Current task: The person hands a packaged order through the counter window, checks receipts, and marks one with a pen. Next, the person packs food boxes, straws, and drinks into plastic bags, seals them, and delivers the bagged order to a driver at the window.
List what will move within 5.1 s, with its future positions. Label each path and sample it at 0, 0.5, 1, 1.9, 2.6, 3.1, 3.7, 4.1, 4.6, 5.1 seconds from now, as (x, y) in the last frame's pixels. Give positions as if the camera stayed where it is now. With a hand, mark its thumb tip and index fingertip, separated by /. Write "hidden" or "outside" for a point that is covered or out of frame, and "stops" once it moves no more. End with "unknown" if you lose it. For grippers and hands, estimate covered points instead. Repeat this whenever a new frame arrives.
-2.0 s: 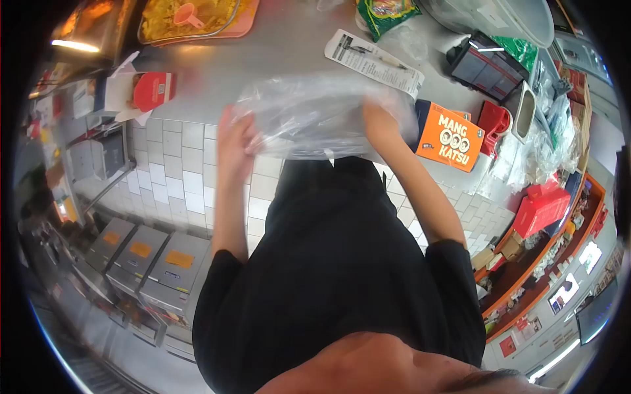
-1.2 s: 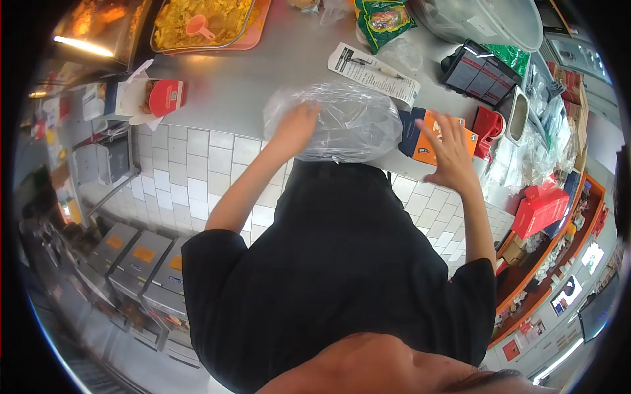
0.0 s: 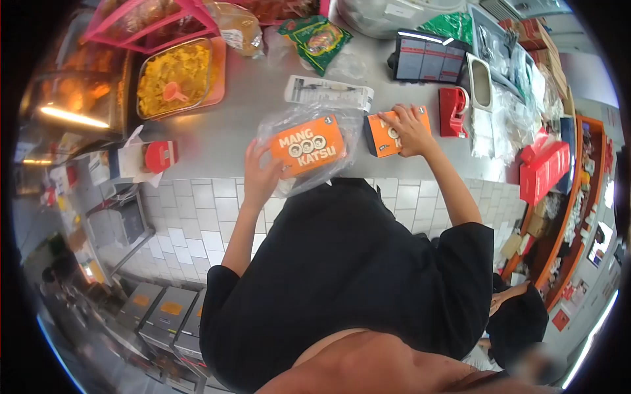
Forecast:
clear plastic bag: (308, 150) (312, 138) (301, 129) (297, 145) (283, 176) (285, 180) (318, 149) (319, 128) (307, 136) (349, 125)
orange and blue Mang Katsu box: (398, 131) (297, 154) (327, 140) stops
clear packet of white utensils: hidden hidden hidden hidden (492, 48) (506, 63) (485, 66) (369, 155) hidden hidden
left hand: (280, 166)/(281, 157) (276, 161)/(261, 134) (270, 152)/(256, 130) (306, 139)/(305, 112) (322, 150)/(320, 129) (313, 152)/(310, 135) (301, 151)/(284, 134) (293, 159)/(262, 149) (272, 171)/(266, 164) (342, 137)/(338, 142)
right hand: (402, 144)/(381, 112) (301, 172)/(291, 136) (264, 175)/(263, 170) (456, 134)/(449, 132) (498, 60)/(499, 62) (518, 59)/(516, 61) (483, 83)/(479, 72) (359, 150)/(350, 145) (351, 153)/(359, 141) (497, 134)/(496, 125)

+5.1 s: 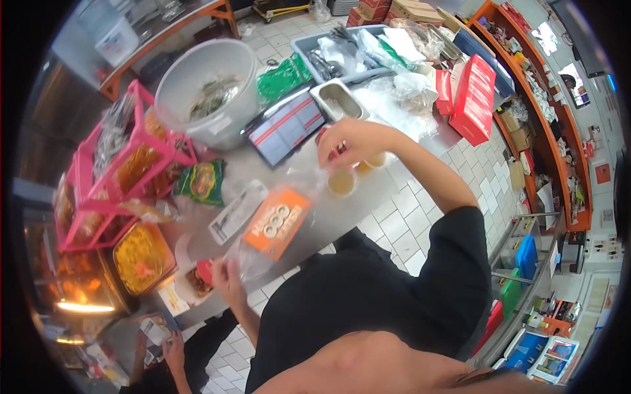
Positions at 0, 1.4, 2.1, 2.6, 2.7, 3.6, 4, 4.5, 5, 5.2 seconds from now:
clear plastic bag: (273, 225) (264, 241) (264, 241) (264, 241) (264, 241) (276, 219) (281, 231) (271, 244) (312, 237) (323, 245)
orange and blue Mang Katsu box: (277, 223) (277, 223) (277, 223) (277, 223) (277, 223) (277, 223) (277, 223) (277, 223) (292, 246) (306, 250)
bundle of wrapped black straws: (345, 44) (399, 43) (429, 40) (345, 53) stops
pair of wrapped black straws: hidden hidden (389, 42) (375, 65) (387, 64) (240, 241) (242, 244) (276, 255) (315, 266) (331, 270)
left hand: (227, 261)/(229, 266) (382, 50)/(383, 41) (366, 61)/(358, 70) (365, 119)/(351, 118) (353, 144)/(332, 135) (207, 279)/(203, 269) (246, 282)/(226, 267) (308, 226)/(310, 226) (254, 283)/(255, 272) (279, 242)/(280, 226)
right hand: (333, 160)/(328, 152) (409, 32)/(393, 29) (444, 35)/(435, 32) (375, 67)/(354, 56) (376, 93)/(356, 91) (256, 231)/(250, 219) (314, 235)/(307, 222) (274, 260)/(258, 258) (307, 237)/(307, 230) (336, 284)/(333, 282)

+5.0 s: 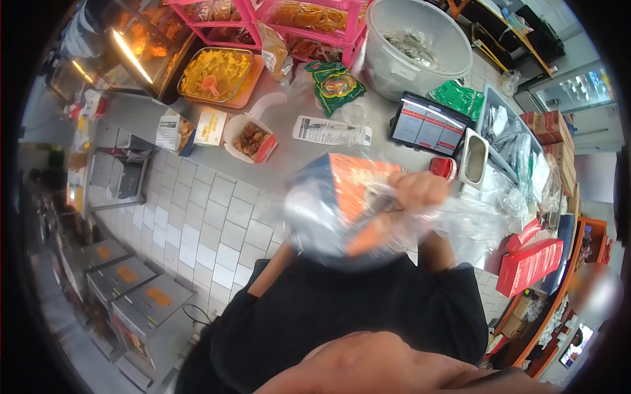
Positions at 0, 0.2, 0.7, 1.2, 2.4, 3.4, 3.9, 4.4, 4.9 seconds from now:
clear plastic bag: (360, 212) (367, 226) (445, 108) (403, 191) (340, 184) (341, 181) (344, 181) (345, 188) (349, 195)
orange and blue Mang Katsu box: (355, 202) (372, 219) (477, 115) (419, 182) (359, 169) stops
pair of wrapped black straws: (385, 239) (391, 255) (404, 207) (412, 165) (380, 160) stops
thin white zip tie: hidden hidden hidden hidden hidden (435, 153) (426, 158) (416, 163) (379, 181)
left hand: (303, 193)/(307, 186) (369, 192)/(375, 183) (434, 226)/(444, 199) (415, 155)/(429, 157) (362, 187)/(365, 180) (352, 187)/(365, 179) (351, 186)/(367, 178) (355, 189)/(369, 182) (361, 190)/(370, 182)
right hand: (408, 216)/(410, 211) (439, 274)/(431, 269) (565, 151)/(561, 129) (450, 206)/(448, 190) (467, 157)/(467, 156) (448, 161)/(448, 156) (482, 154)/(485, 151) (432, 164)/(434, 160) (391, 179)/(392, 175)

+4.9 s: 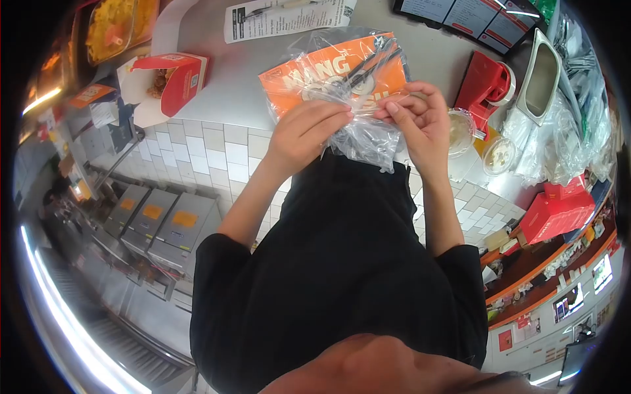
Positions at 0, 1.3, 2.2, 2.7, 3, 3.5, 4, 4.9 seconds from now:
clear plastic bag: (340, 94) (355, 82) (358, 85) (358, 85) (349, 85) (347, 83) (343, 82) (336, 49)
orange and blue Mang Katsu box: (333, 79) (333, 79) (333, 79) (333, 79) (333, 79) (333, 79) (333, 79) (336, 49)
thin white zip tie: (367, 111) (346, 124) (355, 127) (350, 126) hidden hidden hidden hidden
long printed receipt: (289, 17) (289, 17) (289, 17) (289, 17) (289, 17) (289, 17) (289, 17) outside
left hand: (333, 127)/(347, 115) (345, 85)/(342, 93) (348, 89)/(344, 85) (348, 97)/(350, 87) (335, 125)/(353, 99) (333, 132)/(353, 101) (322, 130)/(330, 108) (144, 9)/(133, 8)
right hand: (393, 108)/(394, 99) (364, 125)/(360, 116) (370, 131)/(366, 124) (365, 130)/(362, 122) (356, 130)/(356, 119) (356, 134)/(358, 121) (351, 130)/(358, 122) (400, 87)/(427, 65)

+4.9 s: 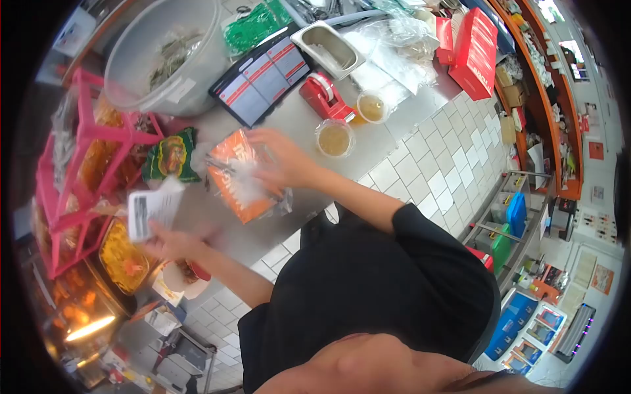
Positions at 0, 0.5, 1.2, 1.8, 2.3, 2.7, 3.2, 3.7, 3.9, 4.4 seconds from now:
long printed receipt: (155, 209) (336, 191) (349, 162) (349, 164) (361, 157) (257, 220) (256, 210) stops
pen: hidden hidden hidden (363, 134) (416, 188) (412, 189) (406, 191) (400, 193) hidden hidden
sealed cup of amber drink: (371, 107) (371, 107) (378, 109) (409, 105) stops
left hand: (151, 221)/(143, 226) (325, 200)/(317, 179) (356, 150)/(354, 142) (358, 142)/(354, 131) (355, 134)/(356, 137) (230, 227)/(234, 217) (346, 172)/(345, 160) (354, 142)/(354, 144) (270, 223)/(272, 219) (224, 221)/(207, 221)
right hand: (261, 162)/(259, 143) (382, 162)/(370, 148) (383, 119)/(373, 102) (346, 112)/(340, 97) (386, 172)/(383, 174) (294, 185)/(292, 178) (344, 105)/(346, 95) (392, 186)/(388, 189) (345, 191)/(344, 194) (311, 187)/(310, 177)

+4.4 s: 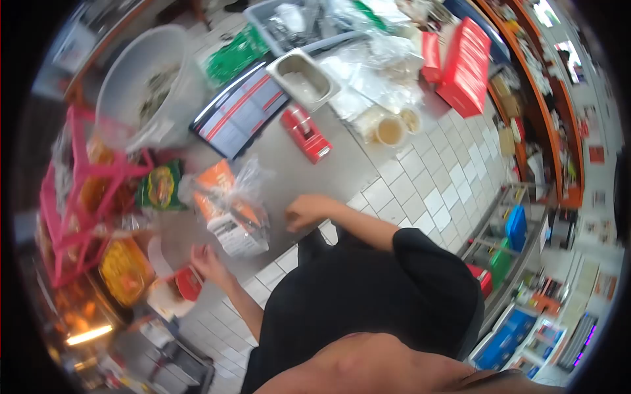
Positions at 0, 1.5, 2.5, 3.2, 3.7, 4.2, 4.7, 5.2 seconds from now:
sealed cup of amber drink: (389, 131) (389, 131) (389, 131) (389, 131) (389, 131) (389, 131) (386, 134) (343, 144)
clear plastic bag: hidden (364, 68) (421, 55) (434, 108) (314, 228) (234, 285) (326, 186) (295, 183)
left hand: (210, 247)/(195, 246) (362, 111)/(355, 99) (386, 104)/(369, 88) (424, 166)/(422, 146) (372, 232)/(357, 221) (161, 298)/(163, 306) (295, 199)/(293, 198) (286, 196)/(285, 198)
right hand: (288, 218)/(288, 208) (383, 87)/(377, 86) (444, 34)/(437, 29) (472, 51)/(461, 38) (356, 214)/(357, 211) (338, 269)/(340, 261) (391, 141)/(384, 114) (365, 155)/(352, 134)

